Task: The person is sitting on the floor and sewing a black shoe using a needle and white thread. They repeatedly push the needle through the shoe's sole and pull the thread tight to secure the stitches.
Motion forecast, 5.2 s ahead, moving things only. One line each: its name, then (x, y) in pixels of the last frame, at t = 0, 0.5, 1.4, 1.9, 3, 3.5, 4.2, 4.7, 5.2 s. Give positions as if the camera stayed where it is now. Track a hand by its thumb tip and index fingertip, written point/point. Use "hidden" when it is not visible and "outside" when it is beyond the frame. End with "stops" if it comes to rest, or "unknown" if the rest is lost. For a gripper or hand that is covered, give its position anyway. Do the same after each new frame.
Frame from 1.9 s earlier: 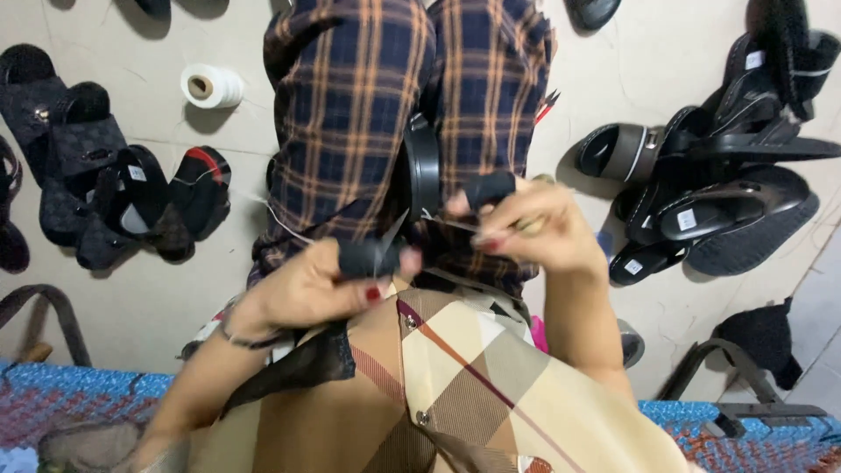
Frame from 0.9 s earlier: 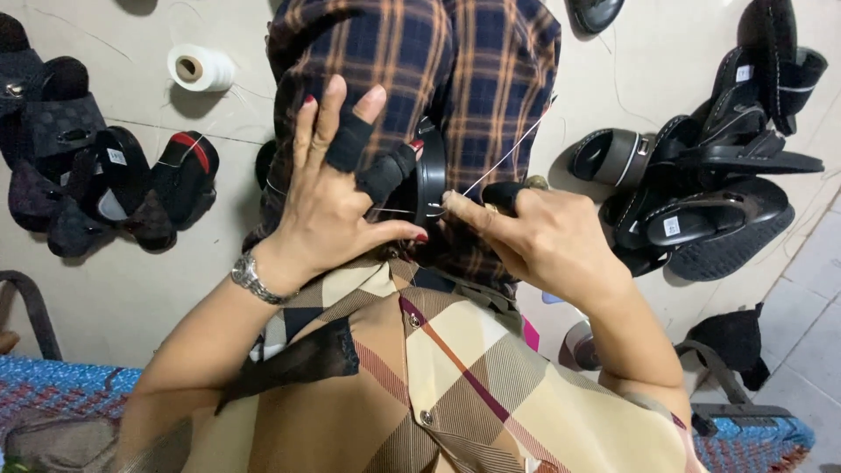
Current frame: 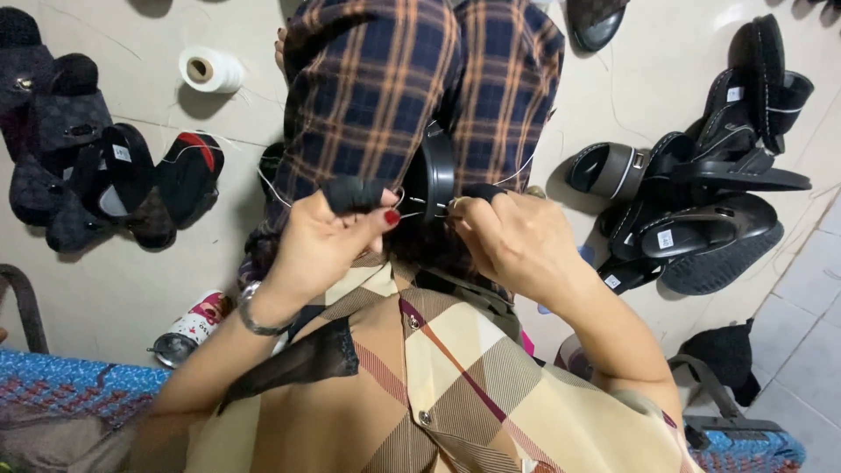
sewing awl with wooden handle: (457, 206) (544, 259) (544, 256) (771, 230) (451, 184) (517, 218) (483, 217) (475, 221) (453, 214)
white stitching thread: (423, 214) (449, 206) (453, 223) (429, 219) (415, 209) (421, 218) (391, 215) (414, 219) (412, 225)
left hand: (401, 222)/(400, 200) (436, 224)/(414, 167) (447, 221)/(426, 190) (198, 167)/(184, 173) (398, 259)/(356, 267) (288, 246)/(291, 223) (335, 235)/(269, 197) (425, 246)/(422, 161) (386, 256)/(400, 235)
right hand: (464, 225)/(465, 209) (550, 277)/(526, 239) (502, 268)/(501, 249) (751, 201)/(760, 185) (419, 202)/(453, 176) (476, 215)/(490, 207) (475, 230)/(449, 203) (477, 239)/(443, 202) (459, 225)/(465, 222)

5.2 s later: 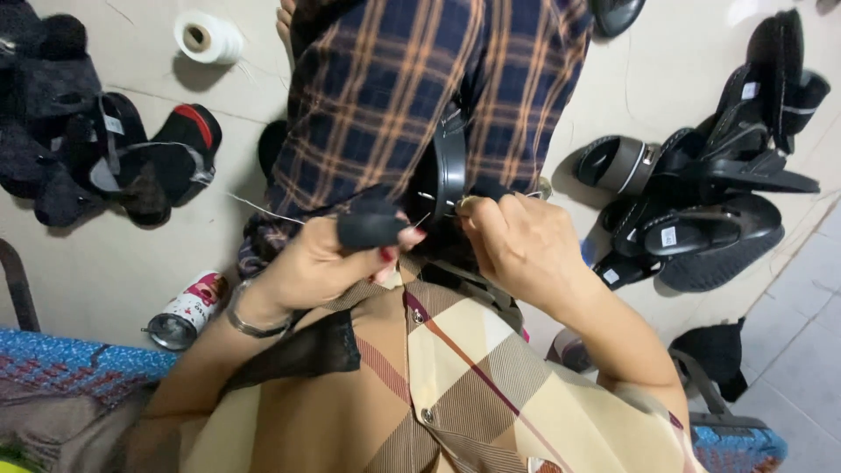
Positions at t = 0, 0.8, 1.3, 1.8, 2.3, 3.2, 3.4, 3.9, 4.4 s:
black sandal with red trim: (449, 160) (447, 156) (433, 154) (446, 157) (432, 167) stops
sewing awl with wooden handle: (465, 206) (519, 238) (476, 255) (513, 255) (786, 210) (508, 198) (591, 199) (489, 221) (473, 219)
white stitching thread: (426, 218) (456, 217) (438, 249) (455, 226) (437, 218) (430, 230) (431, 224) (435, 224) (428, 214)
left hand: (398, 249)/(413, 228) (455, 234)/(406, 215) (442, 237)/(414, 187) (442, 232)/(428, 199) (169, 161)/(121, 153) (394, 283)/(347, 296) (240, 192)/(208, 206) (428, 249)/(403, 198) (416, 244)/(390, 177)
right hand: (470, 218)/(477, 215) (473, 249)/(479, 236) (447, 272)/(450, 270) (491, 265)/(501, 252) (766, 191)/(769, 181) (479, 178)/(481, 182) (557, 191)/(559, 158) (480, 236)/(453, 205) (450, 229)/(447, 207)

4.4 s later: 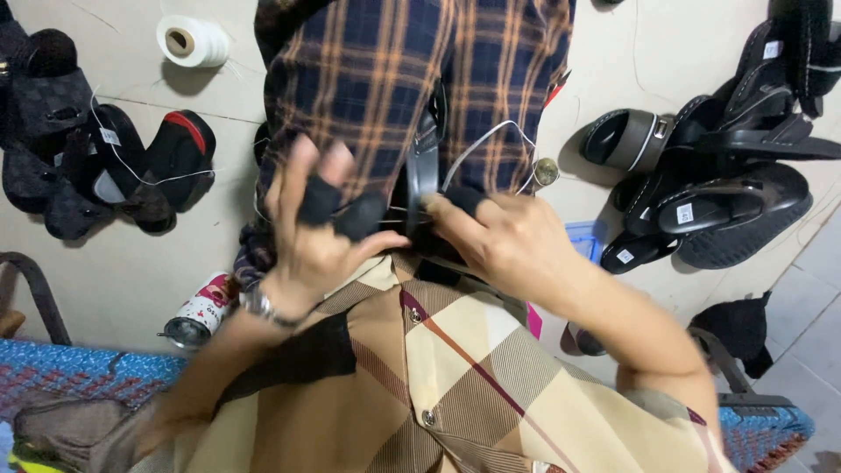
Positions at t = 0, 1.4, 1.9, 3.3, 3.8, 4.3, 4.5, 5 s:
black sandal with red trim: (423, 158) (437, 156) (427, 159) (439, 76) (436, 114) (441, 117) (443, 107) (447, 107)
sewing awl with wooden handle: (467, 214) (511, 240) (722, 194) (451, 202) (479, 219) (476, 221) (470, 224) (470, 225)
white stitching thread: (420, 210) (447, 210) (432, 213) (412, 211) (417, 216) stops
left hand: (411, 241)/(376, 173) (428, 234)/(406, 177) (152, 172)/(47, 125) (381, 232)/(365, 226) (400, 260)/(370, 126) (417, 240)/(410, 143) (414, 235)/(413, 147) (418, 240)/(400, 169)
right hand: (443, 226)/(438, 202) (502, 242)/(488, 228) (692, 170)/(708, 141) (413, 202)/(441, 195) (482, 227)/(445, 208) (486, 237)/(438, 206) (490, 249)/(435, 206) (496, 244)/(434, 204)

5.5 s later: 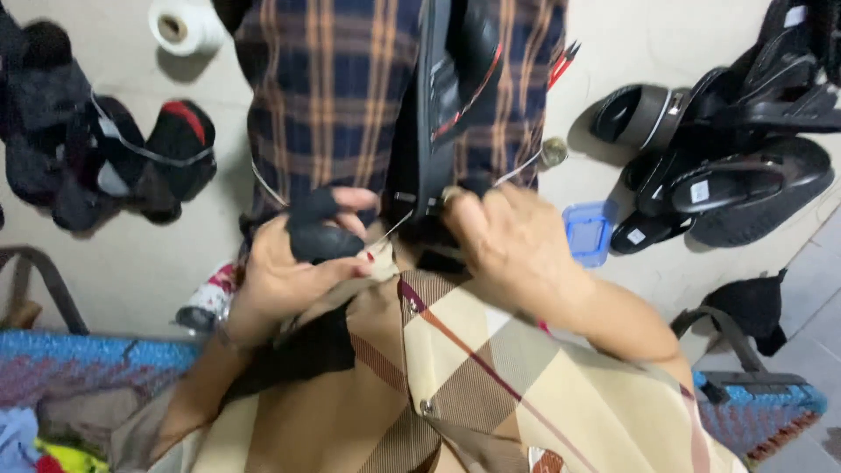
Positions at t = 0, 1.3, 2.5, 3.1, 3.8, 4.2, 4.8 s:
black sandal with red trim: (449, 95) (443, 88) (446, 102) (446, 102) (445, 103) (443, 110) (439, 108)
sewing awl with wooden handle: (453, 201) (517, 226) (517, 195) (528, 200) (462, 209) (443, 205) (516, 253)
white stitching thread: (405, 219) (434, 216) (427, 216) (404, 211) (423, 190) (406, 218) (418, 210)
left hand: (374, 259)/(355, 213) (441, 216)/(402, 197) (396, 258)/(374, 255) (173, 167)/(112, 161) (410, 241)/(406, 148) (370, 257)/(380, 236) (379, 224)/(327, 217)
right hand: (453, 222)/(456, 210) (465, 232)/(481, 209) (478, 230)/(475, 225) (526, 192)/(493, 166) (460, 220)/(424, 188) (450, 216)/(450, 203) (505, 264)/(501, 217)

